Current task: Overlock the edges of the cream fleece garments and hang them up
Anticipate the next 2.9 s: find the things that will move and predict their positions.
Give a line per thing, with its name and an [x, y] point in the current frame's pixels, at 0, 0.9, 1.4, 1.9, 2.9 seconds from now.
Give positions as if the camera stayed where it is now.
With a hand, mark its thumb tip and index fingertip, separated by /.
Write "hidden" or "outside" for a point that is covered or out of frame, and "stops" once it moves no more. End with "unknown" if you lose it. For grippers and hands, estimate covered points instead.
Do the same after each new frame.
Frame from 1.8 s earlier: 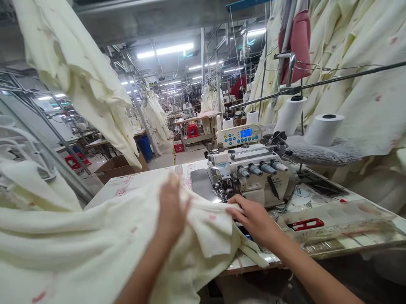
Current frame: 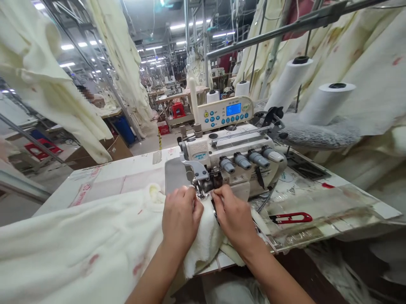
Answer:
cream fleece garment on a clip hanger: [101, 249] [100, 266] [104, 248] [109, 250] [102, 257]
left hand: [194, 199]/[195, 205] [214, 266]/[226, 259] [208, 224]/[211, 205] [211, 254]/[217, 234] [186, 247]/[206, 219]
right hand: [217, 192]/[215, 196] [225, 227]/[218, 248] [219, 226]/[220, 205] [219, 250]/[214, 240] [231, 237]/[223, 236]

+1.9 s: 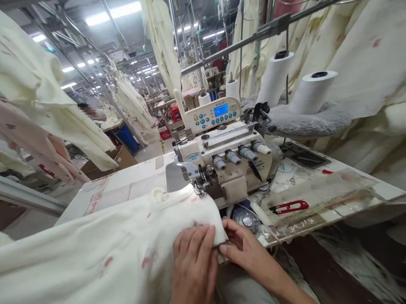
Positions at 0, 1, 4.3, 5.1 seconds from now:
left hand: [212, 246]/[216, 227] [189, 242]/[205, 214] outside unknown
right hand: [218, 242]/[213, 233] [228, 229]/[220, 228] outside outside

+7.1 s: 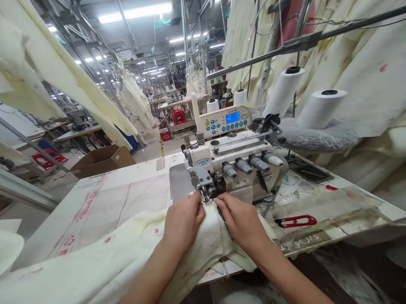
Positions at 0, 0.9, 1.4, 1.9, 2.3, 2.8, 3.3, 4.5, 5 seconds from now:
cream fleece garment on a clip hanger: [121, 262] [127, 264] [133, 253] [125, 279] [109, 284] [112, 288] [112, 282] [111, 273] [114, 267]
left hand: [198, 204]/[200, 207] [199, 203]/[198, 208] [202, 212]/[201, 208] [212, 273]/[221, 269] [203, 271]/[208, 251] [204, 271]/[209, 275] [229, 277]/[228, 252] [202, 255]/[215, 235] [182, 223]/[199, 202]
right hand: [221, 200]/[218, 204] [214, 226]/[214, 236] [223, 223]/[222, 208] [225, 263]/[227, 270] [222, 265]/[216, 258] [226, 269]/[217, 270] [230, 256]/[219, 257] [243, 247]/[231, 247] [219, 209]/[216, 208]

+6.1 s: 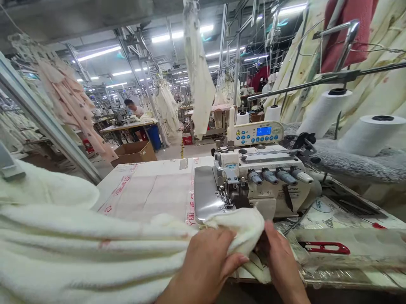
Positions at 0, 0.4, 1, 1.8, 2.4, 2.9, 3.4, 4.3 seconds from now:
cream fleece garment on a clip hanger: [121, 249] [90, 278] hidden hidden hidden hidden hidden hidden
cream fleece garment on a clip hanger: hidden hidden outside outside [69, 275] [46, 295] [118, 269] [145, 223]
left hand: [240, 258]/[235, 245] outside outside [12, 297]/outside outside [88, 287]/outside [135, 157]/[141, 164] [220, 204]/[219, 210]

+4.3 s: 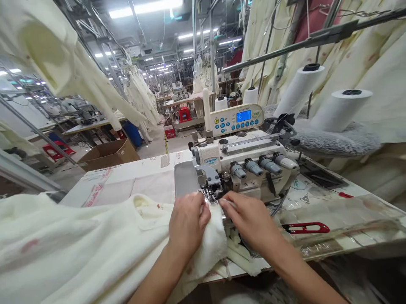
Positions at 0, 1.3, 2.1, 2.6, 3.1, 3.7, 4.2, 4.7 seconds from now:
cream fleece garment on a clip hanger: [108, 252] [112, 247] [122, 238] [119, 238] [110, 244] [107, 250] [109, 246] [70, 250]
left hand: [203, 203]/[203, 211] [202, 203]/[202, 210] [205, 201]/[201, 209] [216, 256]/[222, 238] [218, 267]/[227, 259] [194, 252]/[216, 225] [195, 220]/[204, 198] [166, 214]/[172, 190]
right hand: [223, 199]/[224, 207] [222, 221]/[217, 224] [226, 233]/[222, 214] [225, 255]/[222, 243] [231, 264]/[232, 282] [242, 245]/[232, 244] [226, 211]/[221, 209] [222, 248]/[212, 239]

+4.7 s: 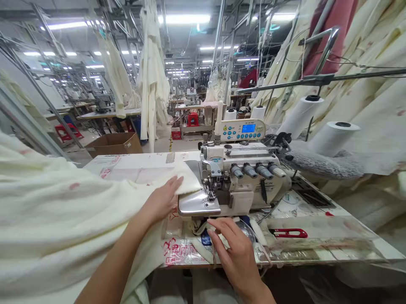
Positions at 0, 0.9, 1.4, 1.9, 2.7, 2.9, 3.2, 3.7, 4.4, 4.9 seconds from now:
cream fleece garment on a clip hanger: [76, 220] [68, 239] [68, 239] hidden hidden hidden hidden hidden hidden hidden
cream fleece garment on a clip hanger: hidden hidden hidden [14, 227] [67, 273] [122, 253] [92, 218] [115, 214] [119, 217] [126, 214]

